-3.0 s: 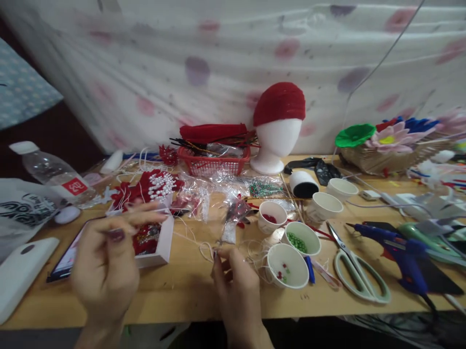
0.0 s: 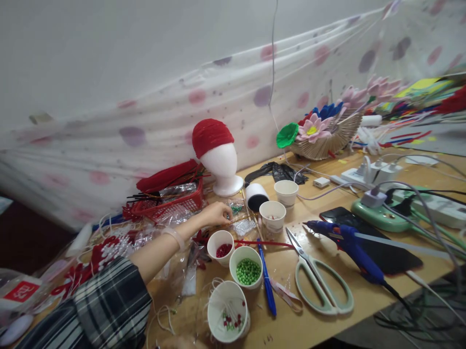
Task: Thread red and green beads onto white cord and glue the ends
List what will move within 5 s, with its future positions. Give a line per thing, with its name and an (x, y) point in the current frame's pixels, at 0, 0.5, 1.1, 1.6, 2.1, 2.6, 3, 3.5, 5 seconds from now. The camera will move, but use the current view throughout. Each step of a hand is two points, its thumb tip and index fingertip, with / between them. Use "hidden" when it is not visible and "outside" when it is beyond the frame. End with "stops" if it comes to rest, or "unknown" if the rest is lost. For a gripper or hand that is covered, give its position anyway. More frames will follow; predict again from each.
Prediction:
white cord: hidden hidden (146, 331) (141, 319) (143, 316) (147, 314) (148, 312) (148, 312) (153, 311)
small silver bead: hidden hidden hidden (150, 340) (151, 333) (157, 331) (159, 331) (156, 332) (152, 333)
left hand: (233, 223)/(233, 217) (232, 213)/(232, 207) (113, 233)/(118, 253) (150, 322)/(159, 333) (154, 325)/(158, 335) (156, 321)/(161, 332) (159, 318)/(164, 330) (155, 322)/(161, 333) (151, 330)/(152, 336)

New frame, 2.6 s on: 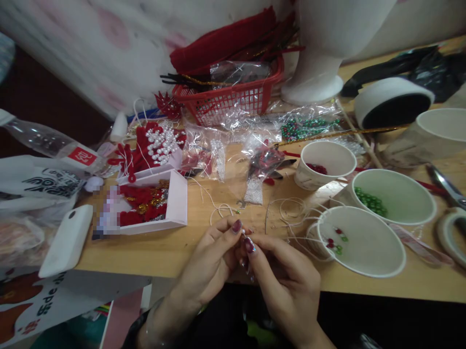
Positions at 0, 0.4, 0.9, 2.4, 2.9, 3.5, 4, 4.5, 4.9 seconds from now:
white cord: (225, 211) (226, 210) (226, 210) (233, 212) (236, 216) (234, 230) (240, 258) (253, 270) (255, 267)
small silver bead: (242, 232) (242, 231) (242, 232) (239, 232) (236, 244) hidden hidden hidden hidden
left hand: (246, 224)/(243, 232) (244, 221)/(244, 230) (245, 225)/(243, 232) (240, 231)/(235, 233) (227, 236)/(235, 243) unknown
right hand: (249, 245)/(240, 242) (249, 246)/(239, 241) (248, 247)/(239, 246) (242, 250)/(230, 242) (239, 253)/(226, 242) (247, 249)/(235, 248) (254, 243)/(243, 229) (268, 264)/(245, 257) (268, 258)/(248, 257)

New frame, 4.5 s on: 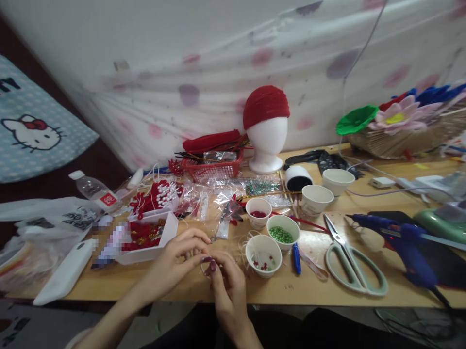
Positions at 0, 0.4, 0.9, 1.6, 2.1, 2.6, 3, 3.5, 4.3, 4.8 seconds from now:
white cord: (205, 266) (207, 265) (206, 269) (208, 248) (211, 245) (209, 246) (208, 247) (209, 245) (205, 253) (200, 240)
left hand: (209, 252)/(210, 263) (214, 250)/(213, 259) (211, 249)/(211, 255) (191, 237)/(199, 260) (205, 264)/(208, 258) (228, 206)/(237, 206) (257, 212)/(258, 220) (256, 214)/(256, 221) (198, 242)/(201, 242) (200, 250)/(206, 253)
right hand: (214, 264)/(202, 260) (214, 261)/(205, 263) (216, 263)/(207, 266) (187, 307)/(177, 296) (205, 274)/(196, 273) (206, 268)/(198, 269) (208, 267)/(200, 269) (208, 266)/(201, 270) (208, 268)/(201, 269) (203, 269)/(198, 271)

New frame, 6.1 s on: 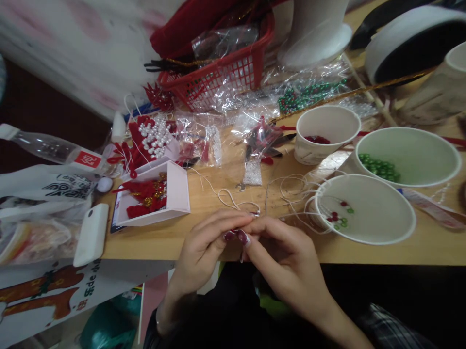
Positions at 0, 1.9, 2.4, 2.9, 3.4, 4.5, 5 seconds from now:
white cord: (231, 201) (231, 207) (229, 204) (224, 209) (226, 214) (228, 209) (228, 208)
clear plastic bag of small white beads: (210, 144) (210, 144) (210, 144) (210, 144) (210, 144) (223, 145) (211, 139)
right hand: (243, 237)/(237, 245) (249, 230)/(247, 211) (235, 251)/(217, 247) (233, 237)/(228, 242) (223, 239)/(228, 251) stops

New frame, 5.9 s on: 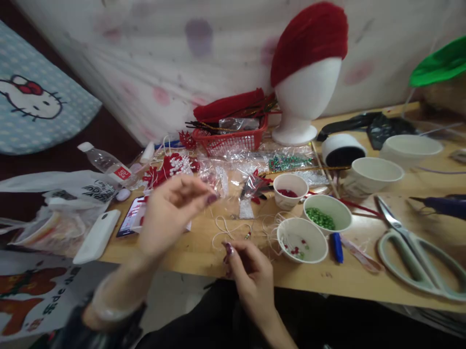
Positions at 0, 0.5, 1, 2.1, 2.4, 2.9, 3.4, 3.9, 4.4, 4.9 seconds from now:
white cord: (221, 229) (223, 218) (225, 217) (227, 221) (227, 221) (227, 222) (220, 236) (227, 221) stops
small clear bead: hidden (229, 233) (229, 238) (221, 244) (220, 245) (219, 243) (221, 241) (223, 239) stops
left hand: (213, 189)/(206, 187) (231, 229)/(226, 226) (233, 233)/(229, 226) (220, 243)/(218, 228) (213, 240)/(216, 228) (210, 244)/(218, 228) unknown
right hand: (228, 247)/(221, 252) (230, 249)/(225, 247) (231, 246)/(229, 255) (226, 250)/(217, 248) (226, 250)/(217, 249) (224, 249)/(217, 243) (227, 247)/(223, 246) (224, 249)/(224, 232) (228, 246)/(222, 248) (228, 246)/(222, 248)

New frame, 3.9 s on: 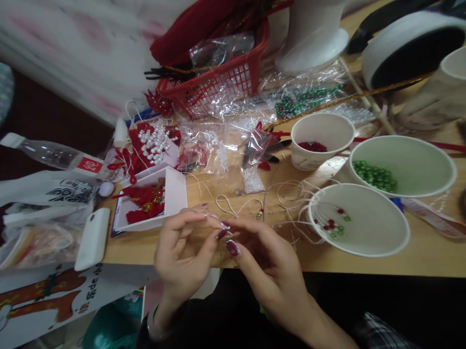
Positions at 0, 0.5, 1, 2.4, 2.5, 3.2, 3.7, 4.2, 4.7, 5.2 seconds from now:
small clear bead: (227, 234) (229, 233) (228, 228) (230, 237) (228, 238) (224, 238) (225, 245) (223, 244) stops
left hand: (215, 226)/(201, 217) (224, 228)/(207, 221) (232, 220)/(222, 208) (231, 228)/(222, 203) (230, 230)/(220, 203) (224, 235)/(207, 200) (226, 245)/(207, 197) (223, 245)/(202, 195) (217, 238)/(194, 194) (219, 236)/(190, 204)
right hand: (231, 244)/(227, 223) (236, 242)/(227, 247) (235, 240)/(227, 244) (236, 242)/(231, 253) (235, 242)/(231, 252) (234, 245)/(217, 242) (232, 247)/(220, 253) (231, 248)/(216, 253) (231, 247)/(215, 248) (229, 248)/(216, 242)

